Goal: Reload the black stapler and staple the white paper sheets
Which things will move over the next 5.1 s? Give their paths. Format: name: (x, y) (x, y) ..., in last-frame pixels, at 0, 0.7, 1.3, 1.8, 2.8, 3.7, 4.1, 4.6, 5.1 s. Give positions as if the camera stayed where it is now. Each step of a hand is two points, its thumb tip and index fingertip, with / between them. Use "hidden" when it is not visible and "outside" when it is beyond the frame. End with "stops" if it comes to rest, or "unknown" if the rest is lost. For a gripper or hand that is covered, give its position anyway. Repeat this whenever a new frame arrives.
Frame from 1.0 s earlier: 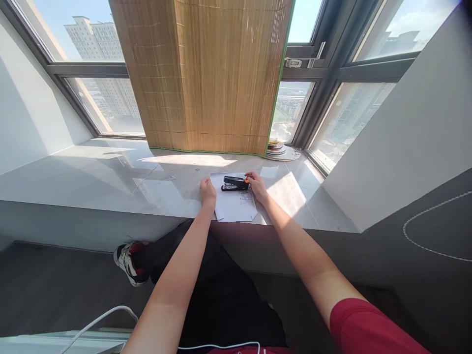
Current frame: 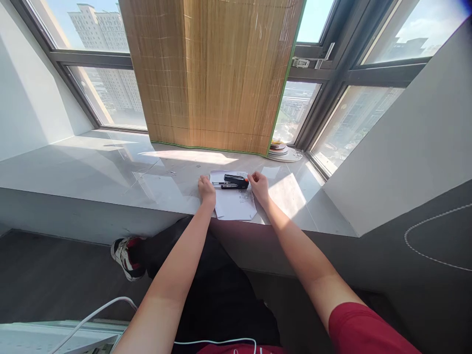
black stapler: (235, 182) (235, 178) (242, 176) (235, 182) (238, 186) (235, 184) stops
small strip of staples: hidden (197, 166) (197, 166) hidden hidden hidden hidden (213, 177) (216, 179)
left hand: (200, 176)/(209, 176) (208, 175)/(216, 174) (212, 173)/(215, 173) (225, 173)/(225, 172) (232, 176)/(232, 180) (203, 172)/(201, 166) (207, 180)/(211, 181) (211, 176)/(215, 177) (217, 181)/(219, 177)
right hand: (248, 175)/(251, 180) (241, 182)/(237, 182) (241, 178)/(244, 177) (236, 183)/(240, 182) (263, 177)/(259, 179) (259, 182)/(258, 188) (259, 184)/(257, 188) (234, 188)/(235, 179) (234, 188)/(235, 181)

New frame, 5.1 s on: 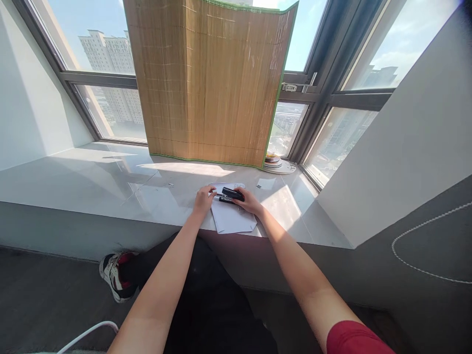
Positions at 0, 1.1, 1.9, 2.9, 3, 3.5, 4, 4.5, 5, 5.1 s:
black stapler: (232, 196) (231, 196) (232, 196) (260, 208) (259, 208) (255, 211) (251, 209) (250, 209) stops
white paper sheets: (232, 210) (232, 210) (232, 210) (225, 207) (225, 206) (221, 206) (225, 206) stops
left hand: (214, 193)/(216, 190) (215, 196)/(220, 195) (222, 201)/(223, 192) (245, 220)/(246, 207) (244, 218)/(245, 206) (245, 221)/(243, 205) (250, 221)/(243, 200) stops
right hand: (232, 200)/(232, 193) (232, 200)/(231, 194) (231, 200)/(231, 195) (259, 211)/(257, 203) (258, 212)/(256, 204) (253, 215)/(250, 205) (253, 212)/(244, 203) (252, 212)/(243, 203) (245, 212)/(238, 207) (246, 212)/(238, 206)

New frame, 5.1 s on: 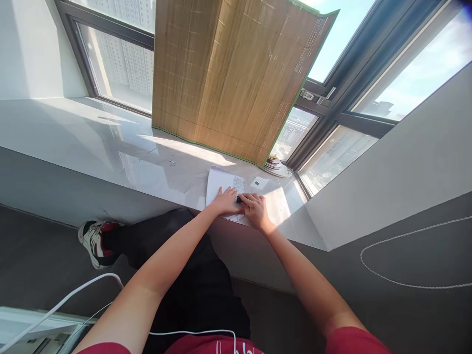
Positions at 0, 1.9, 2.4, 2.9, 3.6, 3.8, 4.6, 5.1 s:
black stapler: (243, 201) (203, 182) (203, 182) (203, 182) (203, 182) (228, 189) stops
white paper sheets: (226, 194) hidden (196, 192) (200, 194) (228, 200) stops
left hand: (243, 211)/(241, 193) (229, 198)/(219, 199) unknown

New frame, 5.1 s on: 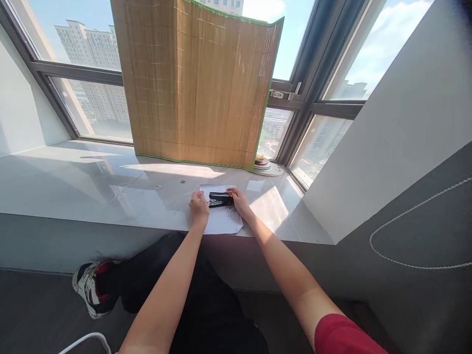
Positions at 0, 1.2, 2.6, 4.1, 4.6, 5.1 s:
small strip of staples: hidden hidden hidden (238, 185) (248, 188) (249, 189)
left hand: (200, 193)/(205, 193) (191, 192)/(198, 187) (212, 189)/(207, 188) (222, 193)/(213, 193) (196, 180)/(197, 178) (188, 192)/(193, 191)
right hand: (233, 193)/(225, 189) (225, 201)/(220, 202) (223, 198)/(227, 196) (239, 186)/(237, 185) (250, 191)/(250, 187) (252, 192)/(249, 189)

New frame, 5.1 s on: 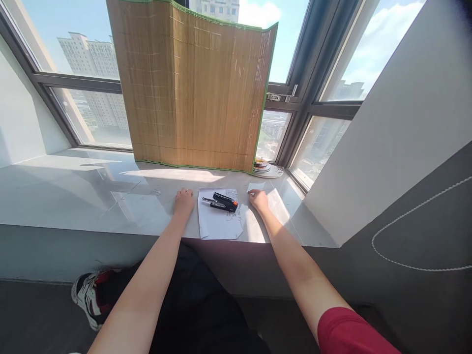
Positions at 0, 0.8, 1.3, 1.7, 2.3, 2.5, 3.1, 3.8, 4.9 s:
left hand: (188, 197)/(193, 196) (186, 198)/(187, 195) (197, 191)/(194, 194) (192, 193)/(189, 195) (200, 191)/(195, 196) (205, 198)/(202, 197) (208, 203)/(209, 200) (215, 207)/(214, 204) (221, 209)/(219, 198)
right hand: (253, 196)/(249, 193) (253, 195)/(253, 188) (253, 197)/(253, 189) (253, 197)/(253, 190) (251, 192)/(248, 190) (230, 197)/(230, 196) (226, 206)/(225, 200) (228, 203)/(228, 198) (230, 204)/(229, 199)

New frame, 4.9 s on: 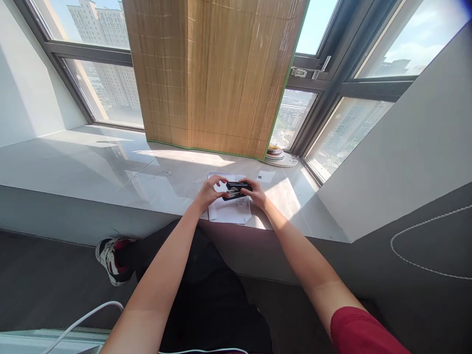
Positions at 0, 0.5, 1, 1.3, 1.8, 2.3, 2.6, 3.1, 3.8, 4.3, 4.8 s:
black stapler: (237, 190) (232, 192) (272, 201) (264, 201) (259, 200) (255, 201) (254, 201) (252, 201) (251, 202) (253, 201) (266, 200)
left hand: (230, 194)/(228, 183) (215, 193)/(221, 184) (216, 190)/(221, 185) (238, 200)/(238, 193) (246, 210)/(249, 201) (249, 211)/(251, 196) (251, 210)/(251, 197) (252, 210)/(251, 196) (251, 210)/(252, 197) (249, 209)/(249, 196) (242, 205)/(247, 195)
right hand: (240, 189)/(238, 184) (233, 193)/(233, 188) (273, 200)/(273, 195) (264, 203)/(263, 196) (260, 200)/(254, 192) (256, 201)/(249, 191) (255, 203)/(247, 192) (255, 203)/(247, 194) (256, 203)/(247, 195) (256, 204)/(245, 196) (266, 200)/(266, 195)

